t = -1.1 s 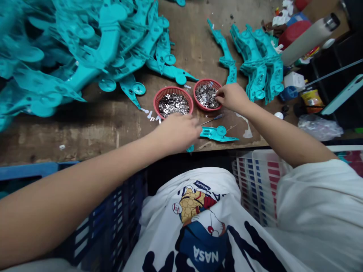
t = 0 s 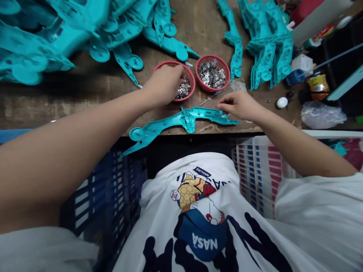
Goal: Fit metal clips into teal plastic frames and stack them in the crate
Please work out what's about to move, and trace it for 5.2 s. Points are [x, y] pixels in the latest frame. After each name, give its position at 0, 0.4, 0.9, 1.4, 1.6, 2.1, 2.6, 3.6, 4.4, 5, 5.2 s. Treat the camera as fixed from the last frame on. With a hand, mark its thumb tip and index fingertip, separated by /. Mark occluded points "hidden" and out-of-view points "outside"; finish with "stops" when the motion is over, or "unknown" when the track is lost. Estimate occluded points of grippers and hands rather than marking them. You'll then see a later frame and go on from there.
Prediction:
teal plastic frame: [188, 119] [187, 118] [186, 118] [192, 123] [192, 123] [199, 119] [197, 120] [198, 120] [195, 118] [198, 119] [198, 119]
thin metal pick tool: [211, 97] [211, 97] [211, 97] [211, 97] [211, 97] [211, 97] [211, 97] [215, 97] [210, 117] stops
small metal clip: hidden hidden [188, 89] [204, 103] [205, 105] [205, 115] [203, 116] hidden hidden hidden hidden
left hand: [181, 81]/[185, 82] [184, 89]/[185, 88] [190, 90]/[191, 88] [200, 105]/[206, 96] [203, 108]/[208, 101] [195, 127]/[201, 128] [195, 127]/[203, 128] [195, 123]/[200, 124] [189, 119]/[195, 110] [191, 123]/[207, 112] [190, 123]/[205, 112]
right hand: [213, 106]/[215, 108] [207, 111]/[206, 111] [210, 112]/[204, 110] [206, 105]/[194, 98] [206, 107]/[196, 107] [204, 120]/[204, 119] [204, 118]/[203, 122] [211, 107]/[204, 106] [212, 119]/[211, 119] [214, 118]/[210, 120] [213, 118]/[208, 121]

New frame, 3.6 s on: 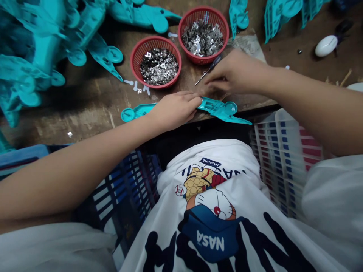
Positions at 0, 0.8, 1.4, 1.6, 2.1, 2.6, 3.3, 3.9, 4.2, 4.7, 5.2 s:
teal plastic frame: [196, 104] [191, 103] [195, 104] [195, 103] [195, 103] [196, 104] [197, 103] [196, 103] [191, 105] [194, 110] [175, 114]
thin metal pick tool: [209, 70] [207, 98] [207, 101] [206, 101] [226, 67] [212, 84] [211, 79] [209, 85] [215, 84] [224, 81] [224, 81]
left hand: [193, 109]/[200, 109] [187, 106]/[192, 94] [189, 110]/[207, 93] [188, 110]/[205, 94] [190, 107]/[203, 99] [190, 106]/[200, 101] [188, 106]/[201, 99] [189, 104]/[200, 101] [187, 107]/[192, 100] [187, 105]/[185, 106] [167, 78]/[173, 80]
right hand: [210, 85]/[202, 85] [213, 100]/[212, 101] [214, 98]/[211, 101] [213, 98]/[209, 103] [218, 82]/[208, 80] [207, 94]/[198, 94] [206, 93]/[205, 93] [202, 96]/[200, 95] unknown

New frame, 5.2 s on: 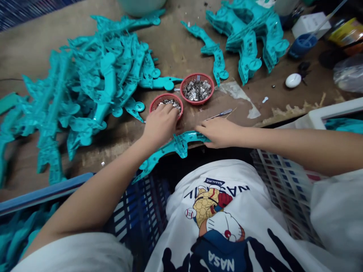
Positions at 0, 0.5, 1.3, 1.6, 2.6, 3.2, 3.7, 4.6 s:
teal plastic frame: [180, 142] [206, 31] [208, 45] stops
teal plastic frame: hidden hidden hidden hidden [89, 82] [186, 111] [191, 134] [190, 132]
left hand: [175, 117]/[179, 117] [170, 139]/[182, 139] [175, 132]/[176, 134] [111, 110]/[106, 109] [80, 98]/[82, 93] [157, 110]/[159, 111] [173, 138]/[178, 135] [180, 121]/[178, 124]
right hand: [205, 141]/[196, 131] [219, 67]/[222, 44] [209, 71]/[223, 49] [201, 73]/[205, 57] unknown

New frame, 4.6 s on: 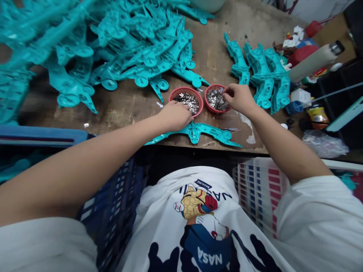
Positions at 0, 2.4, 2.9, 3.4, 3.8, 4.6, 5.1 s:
teal plastic frame: [194, 131] [194, 130] [196, 130] [208, 130] [204, 131] [202, 132] [200, 131]
small metal clip: hidden hidden [200, 108] [213, 121] [208, 127] hidden hidden
right hand: [223, 95]/[220, 94] [218, 131]/[215, 129] [213, 122]/[207, 115] [213, 124]/[209, 124] [209, 128]/[205, 129] [219, 122]/[223, 122] [215, 133]/[221, 132]

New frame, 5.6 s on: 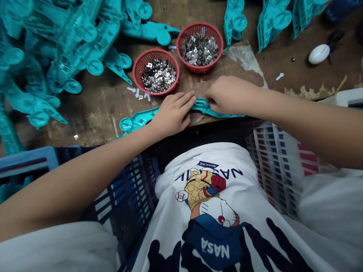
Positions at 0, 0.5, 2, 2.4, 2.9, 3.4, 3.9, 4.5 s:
teal plastic frame: [193, 106] [193, 106] [193, 109] outside outside outside outside outside
thin metal pick tool: [206, 102] [204, 102] hidden [212, 67] stops
left hand: [187, 117]/[198, 98] [187, 117]/[198, 100] [185, 122]/[193, 105] [181, 103]/[205, 66] [179, 99]/[185, 96] [179, 96]/[180, 94] outside [196, 141]/[204, 101]
right hand: [210, 104]/[210, 102] [210, 104]/[210, 106] [203, 107]/[204, 92] [246, 16]/outside [228, 1]/outside [213, 4]/outside [228, 100]/[220, 86] [193, 65]/[179, 48]

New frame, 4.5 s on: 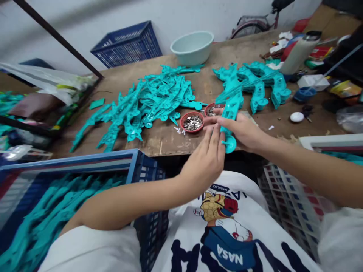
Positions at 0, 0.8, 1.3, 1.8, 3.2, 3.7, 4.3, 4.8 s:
teal plastic frame: [233, 97] [206, 142] [208, 144] [208, 143] [201, 142] [201, 142] [210, 140] [208, 139]
small metal clip: hidden hidden hidden hidden [203, 125] [208, 129] [225, 138] hidden
left hand: [211, 152]/[217, 133] [189, 142]/[195, 141] [197, 138]/[201, 142] [200, 138]/[200, 129] [209, 121]/[204, 127] [214, 129]/[209, 131] [206, 156]/[214, 146] [205, 156]/[214, 145]
right hand: [212, 120]/[208, 114] [228, 112]/[225, 112] [228, 114]/[225, 114] [224, 114]/[222, 115] [203, 123]/[202, 128] [210, 130]/[206, 131] [222, 139]/[222, 140] [225, 137]/[222, 138]

